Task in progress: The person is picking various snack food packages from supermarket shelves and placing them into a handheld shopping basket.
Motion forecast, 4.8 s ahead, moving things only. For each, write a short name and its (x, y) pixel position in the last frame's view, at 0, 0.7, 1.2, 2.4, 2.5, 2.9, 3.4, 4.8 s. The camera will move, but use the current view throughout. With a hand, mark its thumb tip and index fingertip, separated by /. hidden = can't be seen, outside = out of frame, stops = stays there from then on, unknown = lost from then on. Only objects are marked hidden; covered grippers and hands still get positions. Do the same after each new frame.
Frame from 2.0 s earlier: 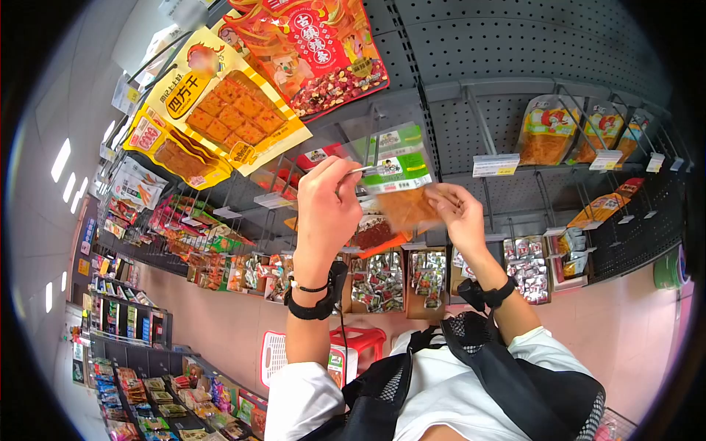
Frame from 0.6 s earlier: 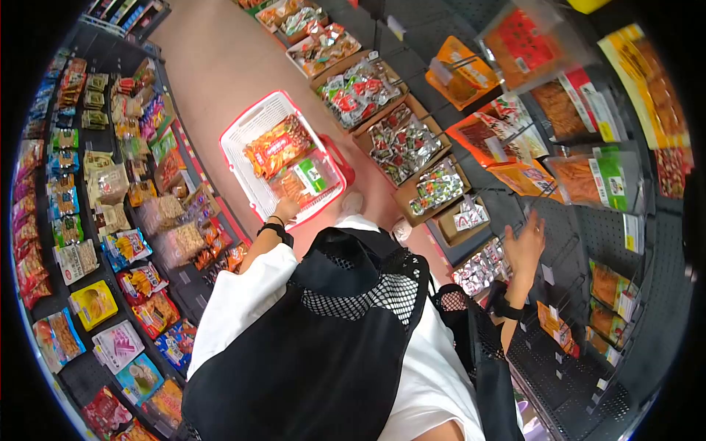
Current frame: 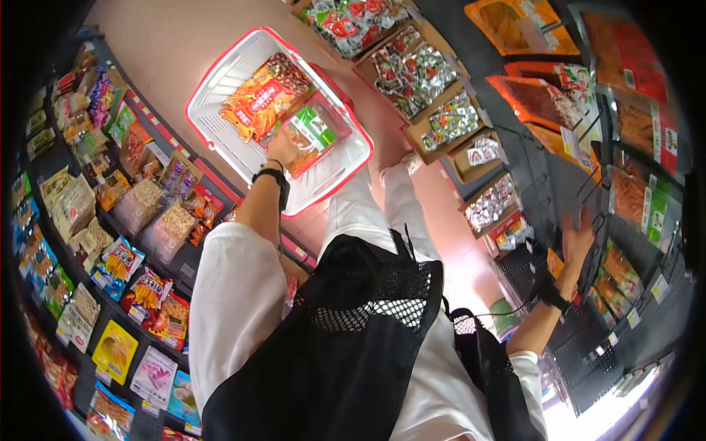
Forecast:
clear snack pouch with green label: (308, 133) (310, 126) (433, 87) (619, 237) (626, 228) (633, 219) (651, 205) (651, 205)
left hand: (302, 144)/(285, 128) (315, 141)/(305, 137) (373, 107)/(345, 107) (679, 248)/(679, 251) (679, 250)/(679, 251) (676, 247)/(676, 250) (676, 250)/(677, 254) (271, 138)/(270, 135)
right hand: (566, 211)/(582, 203) (573, 206)/(586, 203) (560, 191)/(574, 191) (602, 245)/(599, 241) (610, 236)/(607, 232) (620, 226)/(619, 220) (589, 215)/(601, 203) (562, 208)/(583, 196)

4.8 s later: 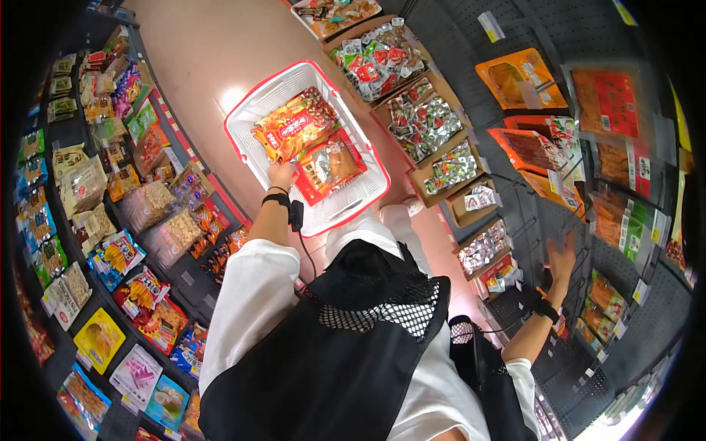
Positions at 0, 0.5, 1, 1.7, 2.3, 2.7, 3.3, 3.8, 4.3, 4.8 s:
red spicy strip snack bag: (293, 125) (295, 121) (311, 109) (509, 157) (631, 291) (653, 289) hidden hidden hidden (685, 256)
left hand: (290, 159)/(288, 156) (290, 152)/(286, 150) (305, 134)/(300, 132) (482, 143)/(481, 121) (657, 326)/(670, 316) unknown
right hand: (551, 238)/(571, 227) (553, 240)/(572, 232) (560, 239)/(579, 235) (535, 214)/(559, 195) (570, 267)/(584, 252) (614, 314)/(618, 309) (656, 306)/(655, 300) (650, 292)/(662, 289) (666, 287)/(679, 289) (633, 253)/(644, 254)

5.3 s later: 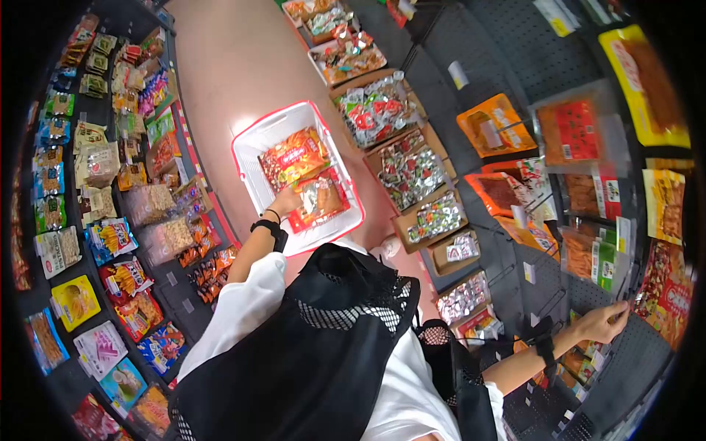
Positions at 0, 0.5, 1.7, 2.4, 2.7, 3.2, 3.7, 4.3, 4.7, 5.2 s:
red spicy strip snack bag: (293, 158) (293, 150) (297, 145) (384, 117) (596, 215) (594, 351) (627, 338) (680, 275) (680, 269) (679, 269)
left hand: (300, 198)/(296, 193) (288, 178)/(278, 179) (286, 175)/(284, 176) (328, 101)/(322, 102) (592, 239)/(591, 194) (565, 317)/(573, 313) unknown
right hand: (624, 300)/(626, 299) (632, 315)/(627, 312) (632, 315)/(632, 310) (628, 298)/(633, 299) (569, 310)/(571, 299) (571, 357)/(579, 350) (627, 362)/(636, 349) unknown

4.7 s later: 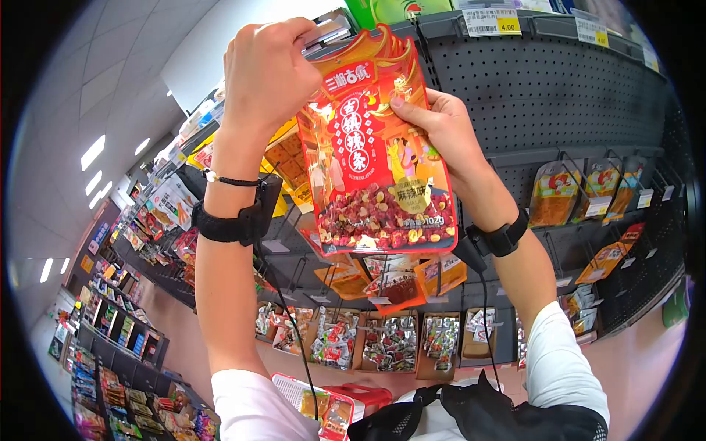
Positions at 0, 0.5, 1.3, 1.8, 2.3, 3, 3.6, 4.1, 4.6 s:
red spicy strip snack bag: (370, 146) (373, 147) (383, 113) (379, 124) stops
left hand: (300, 40)/(314, 30) (304, 39)/(316, 28) (309, 61)/(317, 46) (379, 347)/(390, 329) (358, 433)/(355, 429) (338, 434)/(338, 432) (330, 426)/(329, 428) (332, 427)/(332, 428) (325, 426)/(331, 427)
right hand: (393, 99)/(386, 98) (397, 97)/(390, 96) (431, 142)/(433, 120) (420, 254)/(415, 235) (422, 300)/(414, 291) (445, 421)/(447, 410) (425, 430)/(431, 421) (425, 431)/(431, 422) (437, 435)/(442, 426)

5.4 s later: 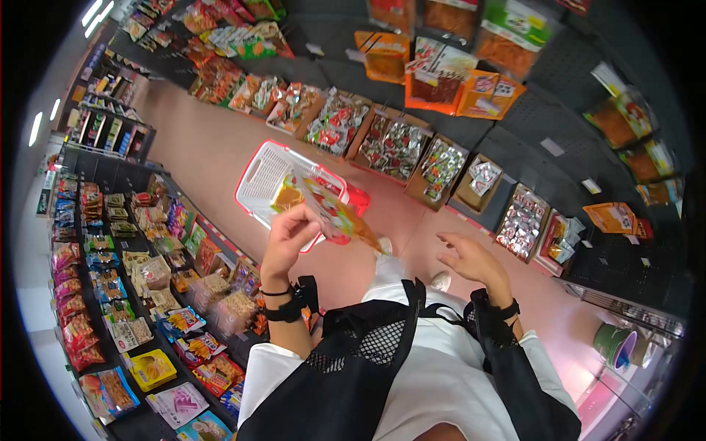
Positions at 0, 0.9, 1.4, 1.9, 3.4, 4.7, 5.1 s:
yellow cartoon tofu snack pouch: (334, 212) (555, 210) (608, 203) (622, 163) (624, 164) (619, 132) (619, 132)
green-edged cartoon tofu snack pouch: (287, 195) (287, 195) (287, 195) (287, 195) (287, 195) (306, 204) (296, 198)
left hand: (316, 215)/(315, 220) (537, 185)/(528, 185) (596, 148)/(610, 141) (636, 129)/(654, 130) (629, 152)/(640, 132) (317, 232)/(314, 229) (309, 221)/(309, 223)
right hand: (442, 252)/(442, 232) (557, 219)/(552, 220) (618, 215)/(612, 218) (640, 169)/(635, 172) (579, 173)/(578, 170) (408, 191)/(411, 188) (410, 194)/(414, 191)

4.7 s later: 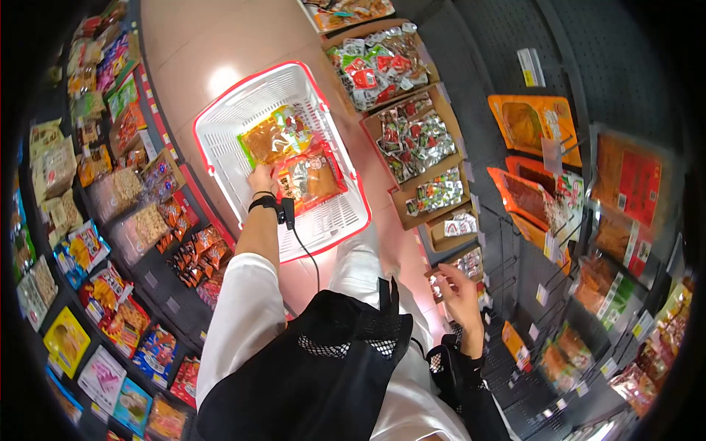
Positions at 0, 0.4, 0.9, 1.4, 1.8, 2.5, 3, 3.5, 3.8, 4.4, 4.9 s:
green-edged cartoon tofu snack pouch: (276, 137) (269, 127) (272, 119) (276, 125) (550, 339) (547, 403) (558, 394) (560, 385) (561, 383) (569, 370) (565, 371)
left hand: (269, 167)/(266, 160) (267, 155)/(265, 154) (265, 136)/(257, 147) (263, 126)/(272, 123) (498, 330)/(509, 308) (558, 390)/(565, 392) (575, 381)/(578, 379) (584, 378)/(584, 375) (582, 380)/(583, 376) (579, 380)/(583, 378) (575, 372)/(579, 374)
right hand: (440, 277)/(440, 265) (438, 277)/(439, 267) (440, 282)/(440, 273) (446, 289)/(446, 277) (506, 339)/(513, 305) (546, 368)/(549, 365) (562, 363)/(565, 363) (570, 359)/(571, 360) (569, 358)/(570, 359) (576, 351)/(576, 352) (503, 346)/(508, 332)

